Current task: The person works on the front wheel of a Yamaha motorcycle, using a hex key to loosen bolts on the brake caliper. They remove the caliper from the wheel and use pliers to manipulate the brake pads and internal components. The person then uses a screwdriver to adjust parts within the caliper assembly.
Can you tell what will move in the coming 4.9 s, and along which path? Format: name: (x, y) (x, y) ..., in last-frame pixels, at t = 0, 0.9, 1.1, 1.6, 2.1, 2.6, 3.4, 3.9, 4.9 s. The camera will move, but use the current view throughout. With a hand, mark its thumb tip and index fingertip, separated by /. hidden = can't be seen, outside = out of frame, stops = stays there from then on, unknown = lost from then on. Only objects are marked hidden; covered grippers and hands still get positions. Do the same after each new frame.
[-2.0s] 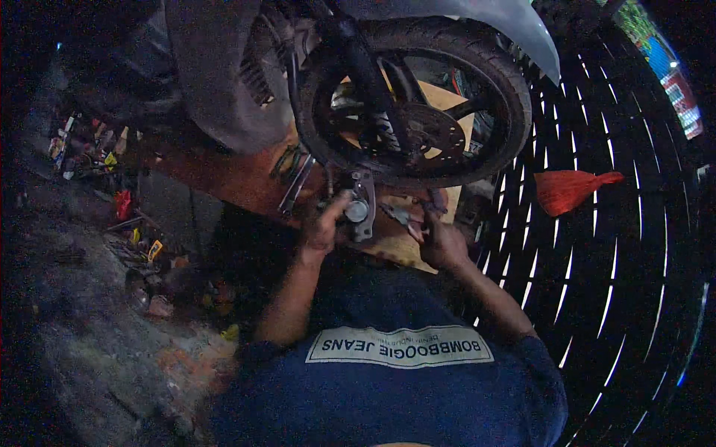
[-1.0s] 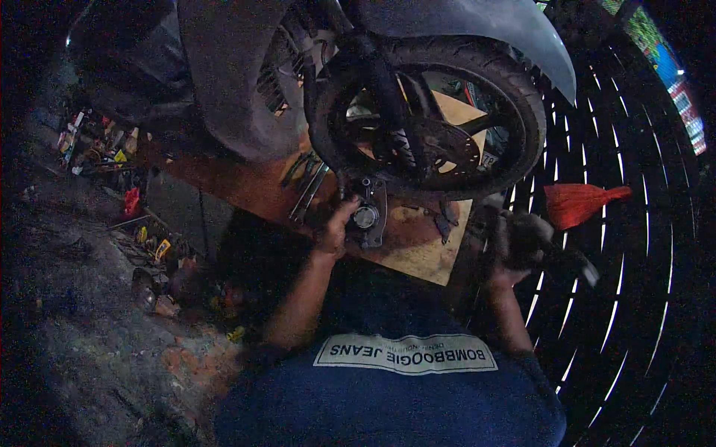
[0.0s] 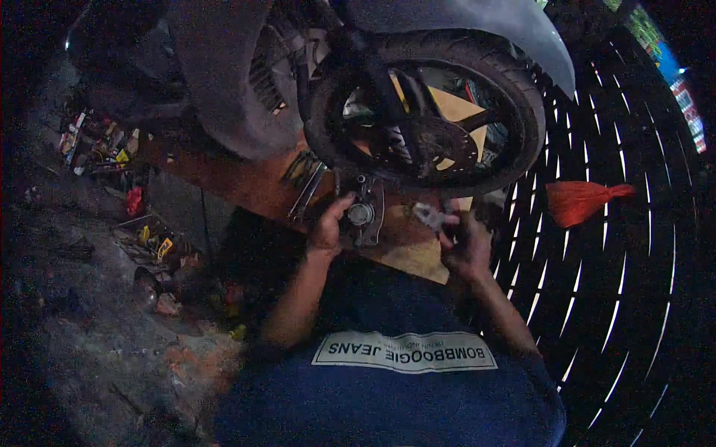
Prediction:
red-handled pliers: (433, 220) (424, 224) (427, 219) (409, 237) (432, 220) (427, 194) (425, 197) (412, 220) hidden
left hand: (345, 197)/(359, 192) (350, 197)/(362, 189) (341, 192)/(354, 182) (340, 194)/(352, 186) (344, 194)/(355, 184) (344, 192)/(357, 184) (340, 195)/(357, 187) (349, 201)/(365, 191) (347, 212)/(345, 188)
right hand: (450, 227)/(455, 215) (435, 240)/(440, 210) (434, 240)/(443, 212) (432, 247)/(437, 232) (439, 232)/(449, 209) (432, 218)/(441, 200) (424, 223)/(432, 206) (408, 224)/(416, 206) (425, 201)/(422, 192)

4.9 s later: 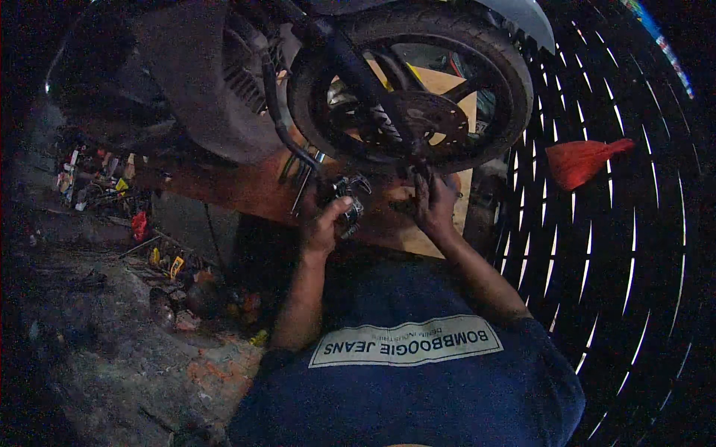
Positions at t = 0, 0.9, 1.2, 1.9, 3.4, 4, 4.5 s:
metal brake caliper: (347, 202) (338, 200) (341, 206) (345, 200) (355, 206) (329, 205) (316, 210)
dark greasy rag: (403, 201) (405, 207) (403, 212) (405, 222) (384, 200) (387, 208) (398, 216)
left hand: (344, 201)/(339, 178) (331, 202)/(333, 176) (325, 204)/(339, 174) (330, 201)/(348, 168) (343, 196)/(361, 181) (314, 201)/(324, 184) (308, 204)/(316, 188)
right hand: (421, 179)/(417, 171) (402, 187)/(401, 182) (406, 195)/(405, 191) (390, 229)/(391, 219) (378, 216)/(368, 185) (383, 216)/(382, 194) (407, 197)/(410, 184)

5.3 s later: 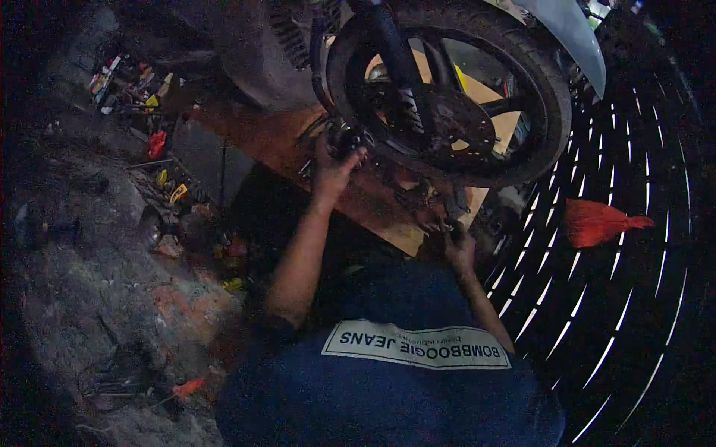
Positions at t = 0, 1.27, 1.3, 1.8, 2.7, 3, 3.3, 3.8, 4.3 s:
metal brake caliper: (346, 141) (368, 131) (368, 131) (369, 129) (371, 191) (374, 189) (371, 186) (377, 165) (370, 179)
paintbrush with red-tipped handle: hidden (429, 214) (429, 214) (429, 214) (419, 221) (418, 220) (418, 223) (419, 217) (450, 221)
dark greasy rag: (436, 242) (384, 230) (385, 229) (416, 220) hidden hidden hidden hidden hidden
left hand: (361, 149)/(339, 129) (372, 219)/(376, 208) (373, 217)/(377, 207) (384, 135)/(352, 105) (356, 166)/(369, 150) (355, 148)/(375, 137) (334, 140)/(367, 134) (341, 121)/(393, 125) (346, 139)/(373, 137)
right hand: (445, 231)/(450, 223) (393, 217)/(398, 212) (396, 217)/(401, 211) (423, 217)/(430, 212) (402, 234)/(407, 213) (403, 230)/(410, 208) (402, 228)/(411, 208) (404, 231)/(410, 212) (441, 225)/(444, 212)

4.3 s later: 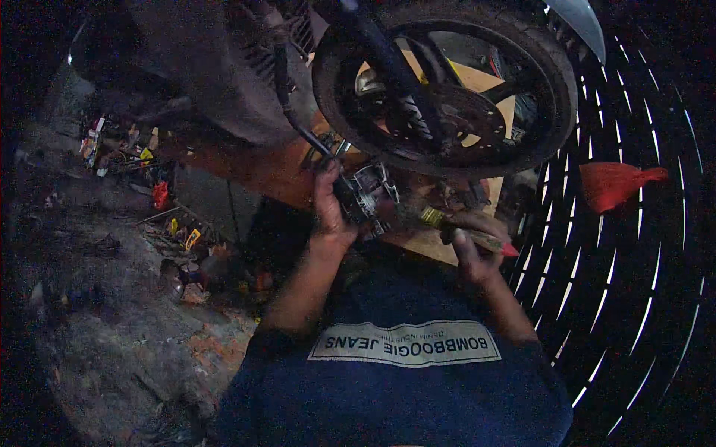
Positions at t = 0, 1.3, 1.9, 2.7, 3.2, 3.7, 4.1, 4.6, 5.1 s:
metal brake caliper: (365, 196) (368, 195) (364, 183) (379, 180) (381, 184) (375, 181) (382, 184) (387, 197) (392, 199)
paintbrush with red-tipped handle: (453, 227) (434, 225) (437, 215) (431, 198) (432, 195) (438, 196) (444, 207) (454, 190) (444, 195)
left hand: (329, 162)/(358, 152) (346, 184)/(351, 158) (330, 164)/(353, 146) (349, 155)/(374, 143) (359, 157)/(378, 147) (354, 156)/(372, 144) (365, 154)/(378, 147) (381, 187)/(388, 163) (362, 188)/(380, 169)
right hand: (447, 231)/(448, 215) (426, 217)/(425, 208) (428, 217)/(432, 203) (422, 191)/(421, 184) (418, 194)/(422, 181) (423, 196)/(427, 188) (427, 201)/(430, 188) (449, 182)/(451, 177) (432, 190)/(436, 181)

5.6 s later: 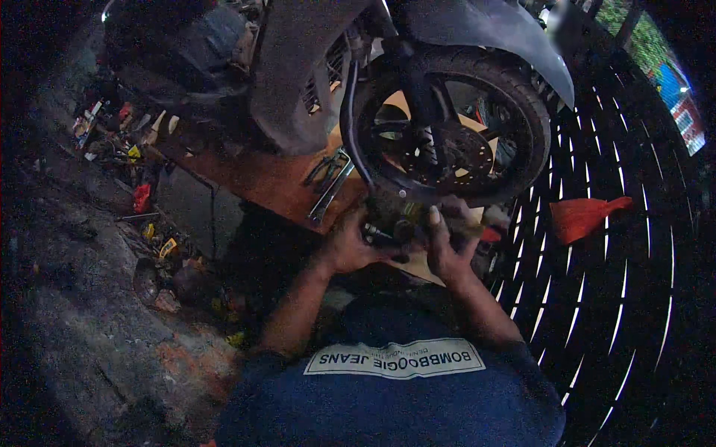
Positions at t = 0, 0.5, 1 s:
metal brake caliper: (386, 227) (374, 237) (387, 223)
paintbrush with red-tipped handle: (434, 219) (411, 252) (450, 229)
left hand: (395, 253)/(386, 199) (381, 255)/(371, 204) (403, 252)/(389, 196)
right hand: (427, 218)/(429, 208) (414, 242)/(419, 230) (445, 223)/(449, 216)

